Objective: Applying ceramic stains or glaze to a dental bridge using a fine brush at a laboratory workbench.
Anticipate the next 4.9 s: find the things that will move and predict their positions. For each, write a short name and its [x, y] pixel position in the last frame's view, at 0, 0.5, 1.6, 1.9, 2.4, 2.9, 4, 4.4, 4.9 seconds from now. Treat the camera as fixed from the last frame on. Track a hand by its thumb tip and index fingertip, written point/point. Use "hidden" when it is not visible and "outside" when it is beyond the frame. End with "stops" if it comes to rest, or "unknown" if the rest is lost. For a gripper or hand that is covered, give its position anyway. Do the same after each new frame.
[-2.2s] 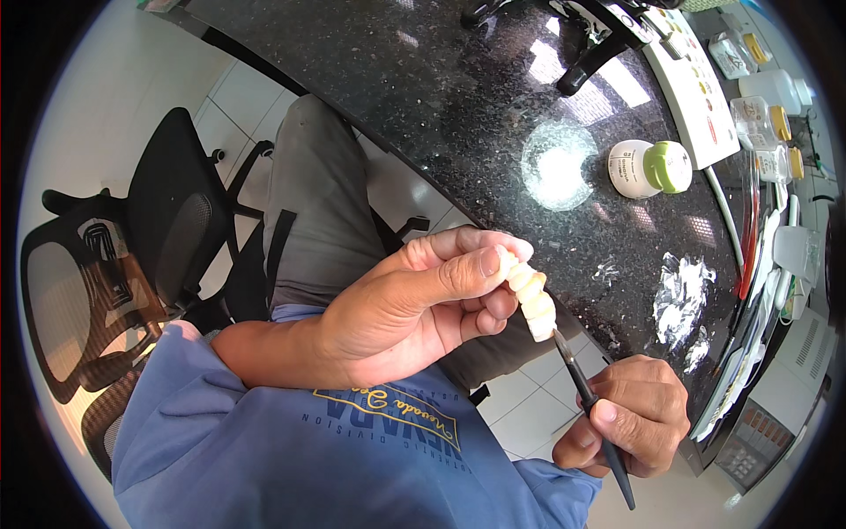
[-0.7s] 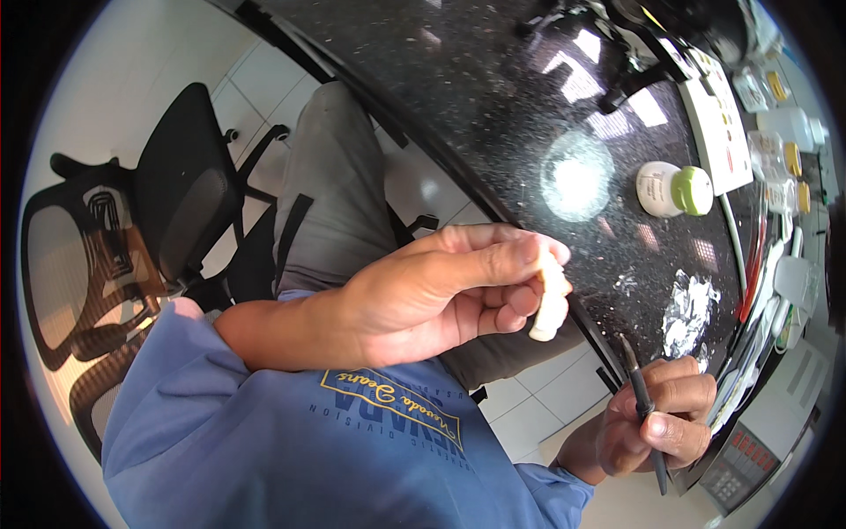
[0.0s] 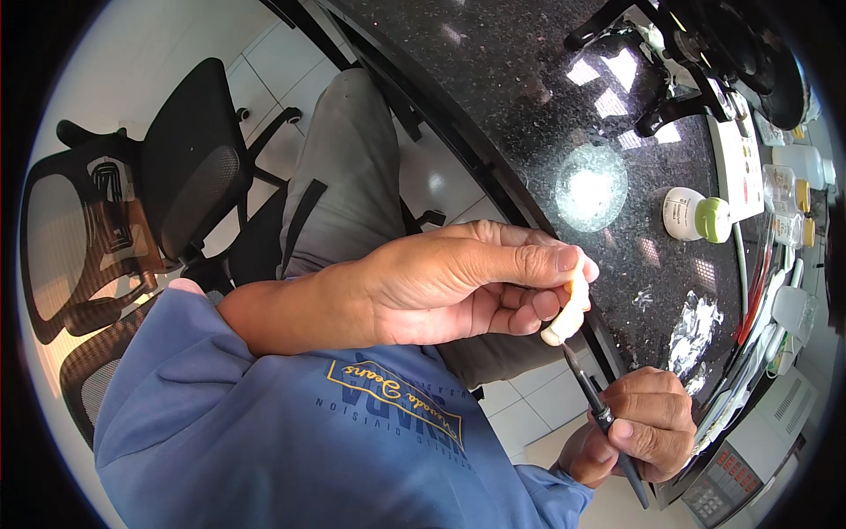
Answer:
ceramic dental bridge: [572, 305] [572, 308] [570, 312] [570, 311] [569, 311] [569, 311] [562, 302] [558, 306] [569, 286]
black-handled fine brush: [605, 419] [610, 423] [605, 421] [605, 421] [605, 421] [603, 422] [627, 425] [670, 411] [652, 402]
left hand: [562, 238]/[585, 275] [566, 235]/[582, 277] [569, 235]/[583, 277] [571, 236]/[583, 277] [571, 229]/[581, 278] [570, 235]/[583, 278] [556, 248]/[584, 274] [527, 270]/[546, 265] [522, 264]/[542, 251]
right hand: [581, 455]/[611, 428] [594, 452]/[622, 428] [582, 453]/[610, 428] [582, 453]/[610, 427] [586, 449]/[611, 427] [572, 451]/[610, 428] [592, 454]/[639, 425] [667, 393]/[685, 387] [640, 378]/[661, 371]

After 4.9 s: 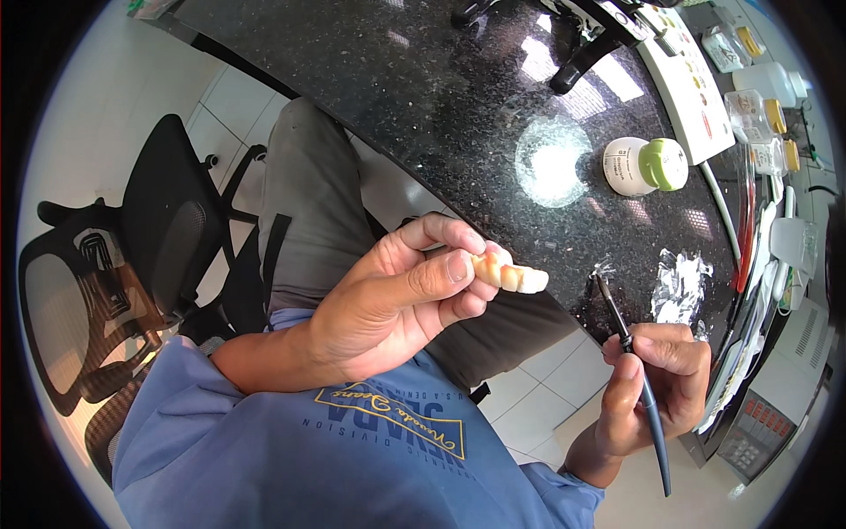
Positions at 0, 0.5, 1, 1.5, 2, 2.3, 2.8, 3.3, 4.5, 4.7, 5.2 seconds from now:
ceramic dental bridge: [508, 275] [518, 293] [509, 293] [509, 300] stops
black-handled fine brush: [641, 378] [639, 379] [644, 378] [641, 379] [647, 384] [610, 399] [601, 397] [601, 396] [640, 381] [634, 381] [600, 404]
left hand: [450, 263]/[471, 245] [473, 290]/[468, 267] [460, 280]/[467, 263] [467, 279]/[484, 261] [468, 277]/[489, 257] [466, 273]/[491, 251] [466, 272]/[496, 253] [469, 271]/[498, 253] [461, 260]/[493, 264] [463, 261]/[494, 266] [470, 263]/[501, 260]
right hand: [623, 354]/[645, 344] [622, 358]/[646, 349] [626, 355]/[650, 347] [620, 351]/[645, 343] [632, 367]/[656, 355] [581, 394]/[622, 382] [563, 388]/[606, 378] [564, 386]/[606, 380] [613, 348]/[641, 344] [605, 348]/[635, 343] [577, 402]/[609, 394]

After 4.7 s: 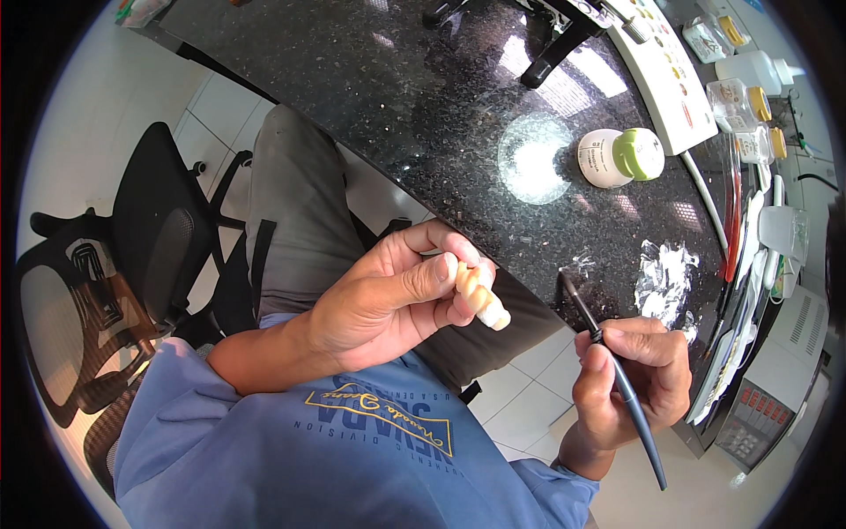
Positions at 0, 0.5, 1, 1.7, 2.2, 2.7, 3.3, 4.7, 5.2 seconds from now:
ceramic dental bridge: [480, 295] [486, 296] [486, 297] [483, 299] [455, 302] [463, 301] [502, 305] [508, 310] [506, 313]
black-handled fine brush: [620, 374] [584, 398] [579, 398] [606, 392] hidden hidden [718, 421] [593, 412] [600, 408]
left hand: [439, 258]/[471, 263] [446, 261]/[477, 256] [447, 261]/[479, 259] [445, 269]/[468, 256] [436, 266]/[452, 262] [440, 264]/[460, 263] [466, 273]/[486, 267] [467, 277]/[494, 268] [467, 279]/[497, 270]
right hand: [589, 342]/[619, 335] [562, 396]/[592, 387] [552, 389]/[587, 385] [582, 397]/[625, 383] unknown

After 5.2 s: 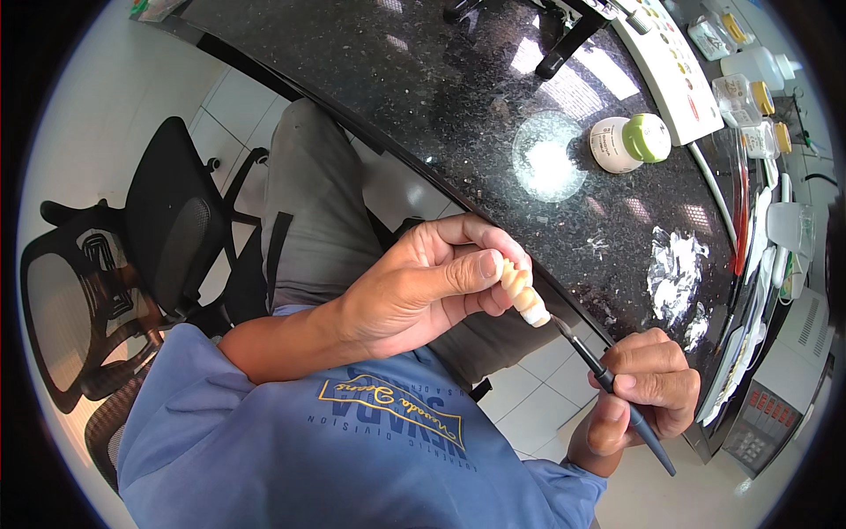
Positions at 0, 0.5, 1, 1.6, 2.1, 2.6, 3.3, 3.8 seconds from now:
ceramic dental bridge: [524, 294] [523, 293] [523, 296] [524, 295] [525, 294] [525, 294] [515, 289] [509, 270]
black-handled fine brush: [615, 391] [613, 392] [615, 390] [615, 389] [614, 397] [604, 395] [707, 397] [735, 290]
right hand: [599, 385]/[624, 379] [599, 386]/[623, 379] [599, 384]/[623, 375] [599, 384]/[622, 379] [600, 390]/[625, 386] [585, 390]/[610, 384] [677, 409]/[708, 391] [731, 313]/[743, 291]

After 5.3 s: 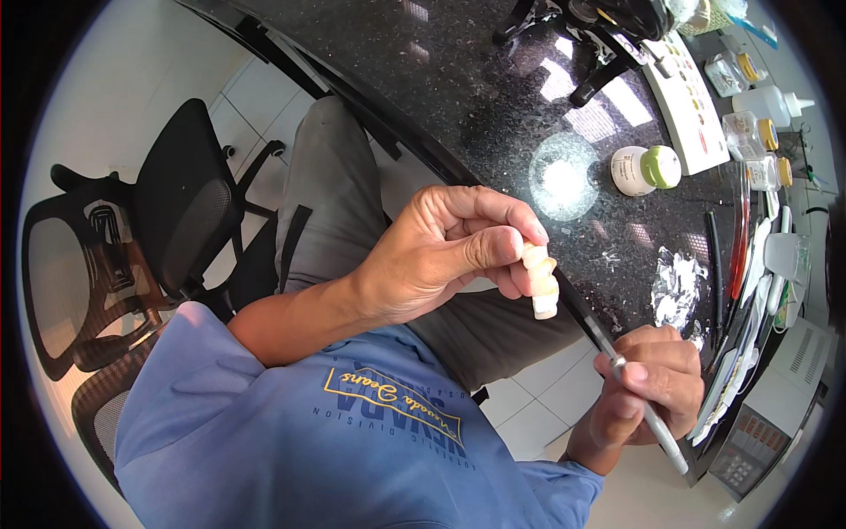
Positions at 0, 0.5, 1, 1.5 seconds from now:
silver-handled thin blade tool: [637, 393] [620, 396] stops
right hand: [610, 386]/[631, 370] [597, 386]/[612, 363] stops

